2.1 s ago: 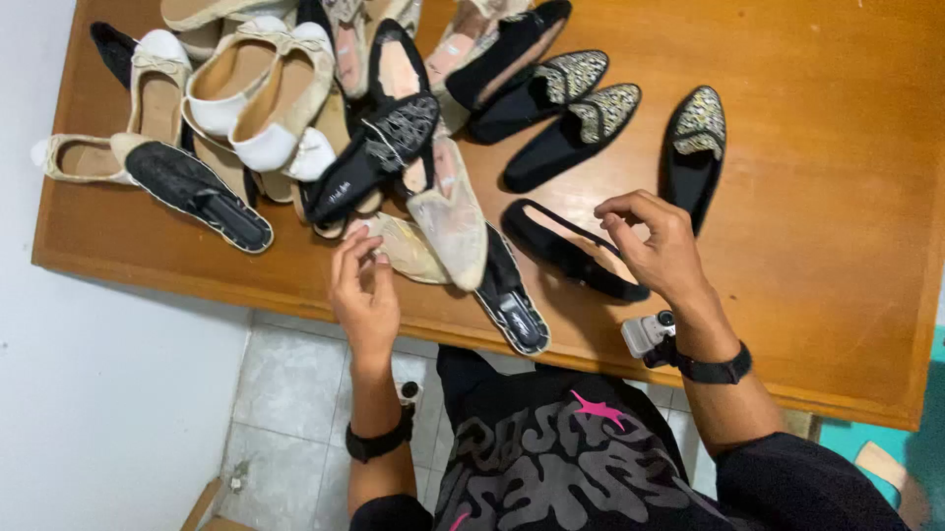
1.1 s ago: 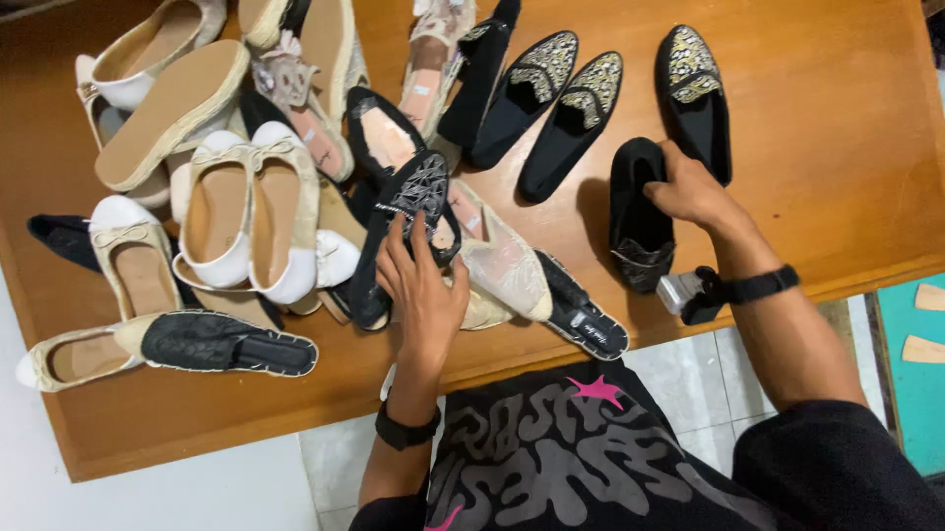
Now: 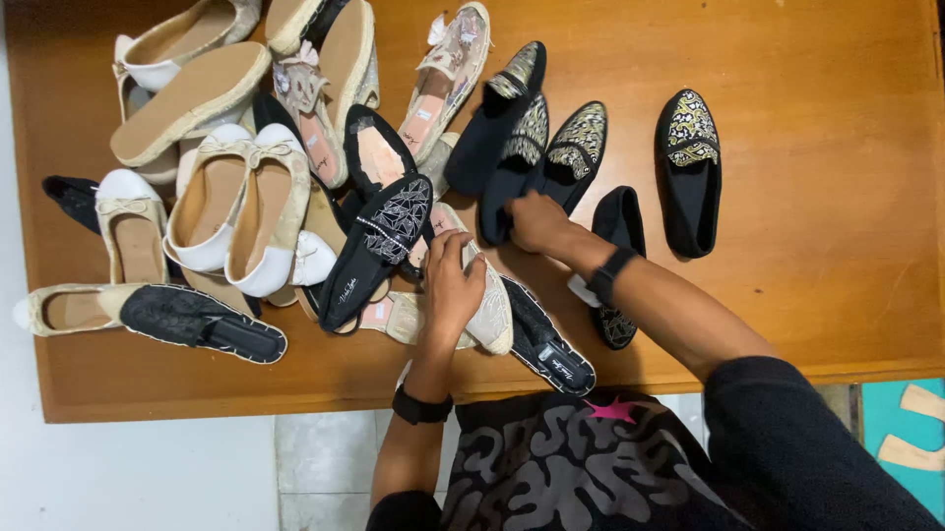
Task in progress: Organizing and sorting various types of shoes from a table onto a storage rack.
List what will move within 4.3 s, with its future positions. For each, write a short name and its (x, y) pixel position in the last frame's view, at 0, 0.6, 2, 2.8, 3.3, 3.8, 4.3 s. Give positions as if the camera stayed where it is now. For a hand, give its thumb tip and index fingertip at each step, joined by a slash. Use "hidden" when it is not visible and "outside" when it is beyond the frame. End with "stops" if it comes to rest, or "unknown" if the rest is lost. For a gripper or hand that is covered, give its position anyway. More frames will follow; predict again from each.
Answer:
black loafer with gold pattern: (688, 173) (676, 158) (738, 142) (659, 155) (663, 162) (646, 165) (637, 168)
black loafer with gold pattern: (514, 165) (507, 183) (585, 185) (586, 167) (597, 192) (591, 191) (585, 194)
black loafer with gold pattern: (569, 162) (637, 158) stops
left hand: (479, 258)/(468, 237) (515, 257)/(497, 233) (569, 239)/(575, 222) (608, 239)/(606, 208) (610, 236)/(607, 225) (599, 281)/(610, 259) (583, 281)/(588, 249)
right hand: (519, 225)/(509, 208) (673, 210)/(683, 183) (740, 192)/(736, 200) (677, 222)/(667, 208) (664, 236)/(672, 210) (633, 271)/(610, 241) (615, 278)/(609, 243)

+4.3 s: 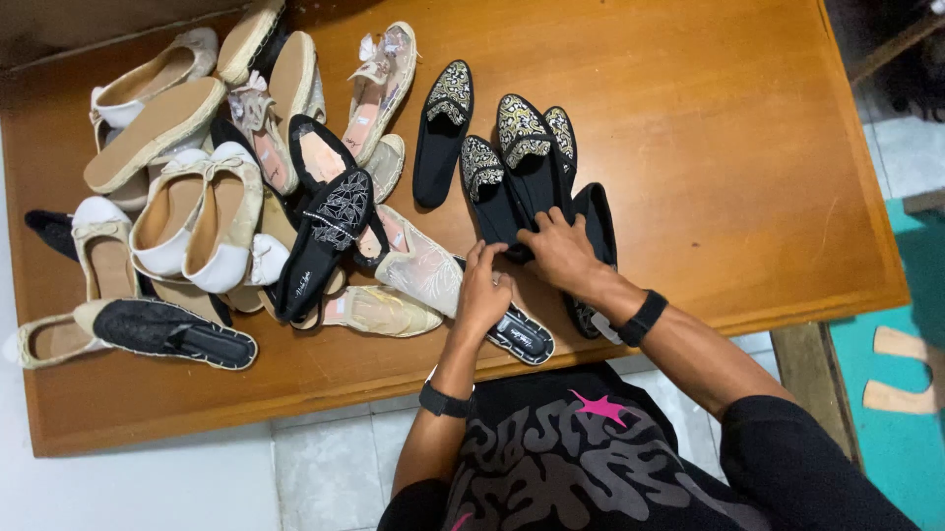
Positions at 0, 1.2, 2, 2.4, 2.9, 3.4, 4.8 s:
black loafer with gold pattern: (532, 165) (477, 185) (511, 199) (668, 260) outside outside hidden
black loafer with gold pattern: (492, 195) (436, 198) (467, 198) (577, 232) (854, 443) outside hidden
left hand: (501, 276)/(502, 245) (451, 259)/(427, 223) (476, 266)/(484, 247) (570, 306)/(572, 287) (775, 499)/(797, 489) outside unknown
right hand: (531, 269)/(522, 238) (471, 296)/(467, 272) (516, 259)/(528, 248) (619, 317)/(633, 314) outside outside unknown

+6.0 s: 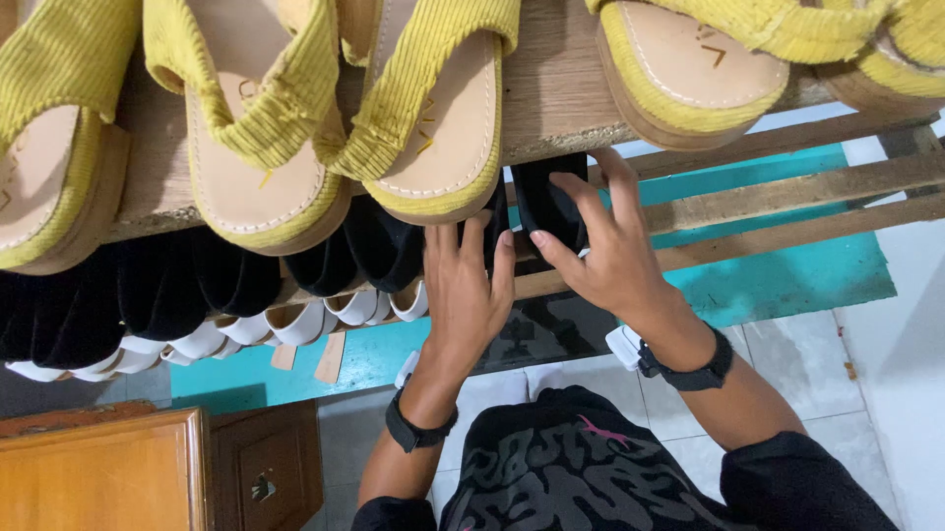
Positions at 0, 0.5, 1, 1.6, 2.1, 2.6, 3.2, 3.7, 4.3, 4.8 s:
black loafer with gold pattern: (551, 204) (547, 213) (564, 243) hidden hidden hidden hidden hidden hidden hidden
left hand: (507, 235)/(489, 212) (505, 238)/(492, 217) (499, 284)/(470, 227) (205, 527)/(185, 512) outside outside outside outside outside outside
right hand: (538, 236)/(557, 187) (523, 248)/(543, 187) (535, 277)/(594, 190) (271, 427)/(262, 413) outside outside outside outside outside outside

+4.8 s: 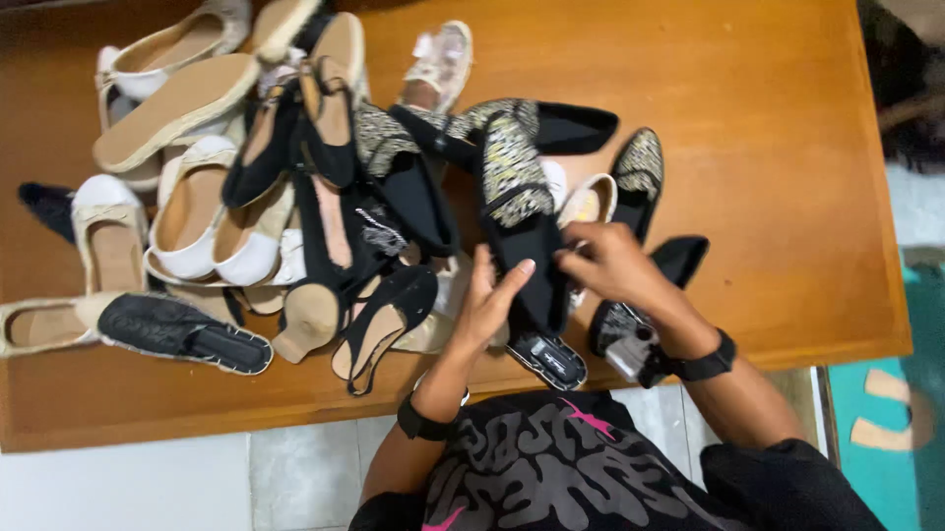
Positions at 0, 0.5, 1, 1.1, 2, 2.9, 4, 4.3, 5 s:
black loafer with gold pattern: (633, 184) (644, 190) (685, 169) stops
black loafer with gold pattern: (520, 221) (518, 245) (565, 242) (571, 247) (596, 235) (540, 236) (660, 268) (755, 323) outside
black loafer with gold pattern: (534, 127) (534, 127) (534, 127) (534, 127) (616, 115) (584, 213) (692, 267) (769, 334) outside
left hand: (526, 267)/(517, 243) (542, 278)/(527, 249) (602, 265)/(587, 243) (605, 269)/(586, 242) (622, 257)/(602, 229) (562, 273)/(533, 240) (708, 333)/(686, 268) (817, 401)/(803, 334) outside
right hand: (566, 252)/(572, 252) (626, 283)/(631, 246) (701, 149)/(690, 131) (688, 119)/(672, 102) (750, 149)/(757, 142) (639, 310)/(654, 309) (741, 379)/(809, 346) (836, 468)/(919, 446) outside

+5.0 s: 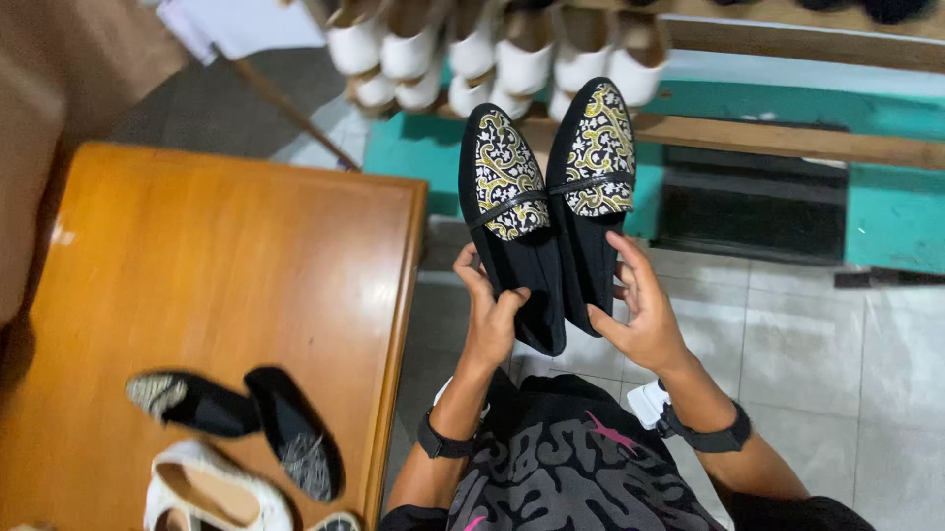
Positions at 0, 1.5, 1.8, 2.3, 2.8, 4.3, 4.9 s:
black loafer with gold pattern: (511, 226) outside outside outside outside hidden hidden
black loafer with gold pattern: (592, 204) outside outside outside outside hidden hidden
left hand: (519, 292)/(482, 242) outside outside outside outside (538, 190)/(527, 162) outside
right hand: (585, 310)/(608, 235) outside outside outside outside (727, 77)/(722, 69) (258, 391)/(246, 394)

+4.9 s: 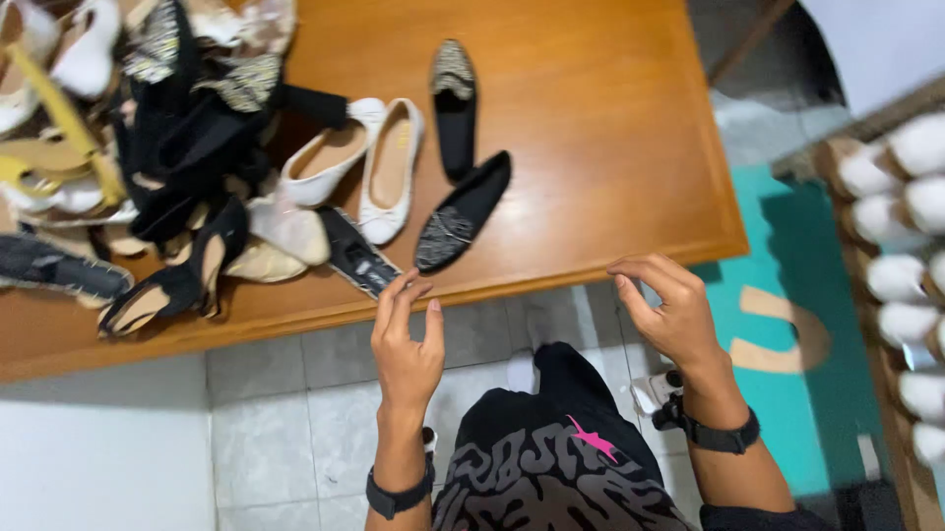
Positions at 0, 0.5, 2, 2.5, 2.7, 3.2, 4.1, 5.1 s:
black loafer with gold pattern: (214, 118) (214, 118) (92, 81) (102, 85) (102, 84) (130, 101) (90, 123) (90, 123)
black loafer with gold pattern: hidden hidden hidden (93, 107) (98, 105) (116, 104) (246, 82) (311, 111)
black loafer with gold pattern: hidden hidden hidden hidden (185, 74) (185, 74) (181, 94) (275, 128)
left hand: (431, 302)/(429, 285) (218, 254)/(212, 245) outside (65, 144)/(49, 126) (70, 146)/(60, 123) (96, 153)/(95, 141) (175, 138)/(160, 110) (241, 180)/(206, 124)
right hand: (619, 277)/(614, 267) (387, 160)/(380, 158) (80, 92)/(89, 40) (95, 112)/(96, 73) (113, 130)/(122, 96) (133, 163)/(134, 152) (272, 139)/(265, 130) (311, 181)/(307, 145)

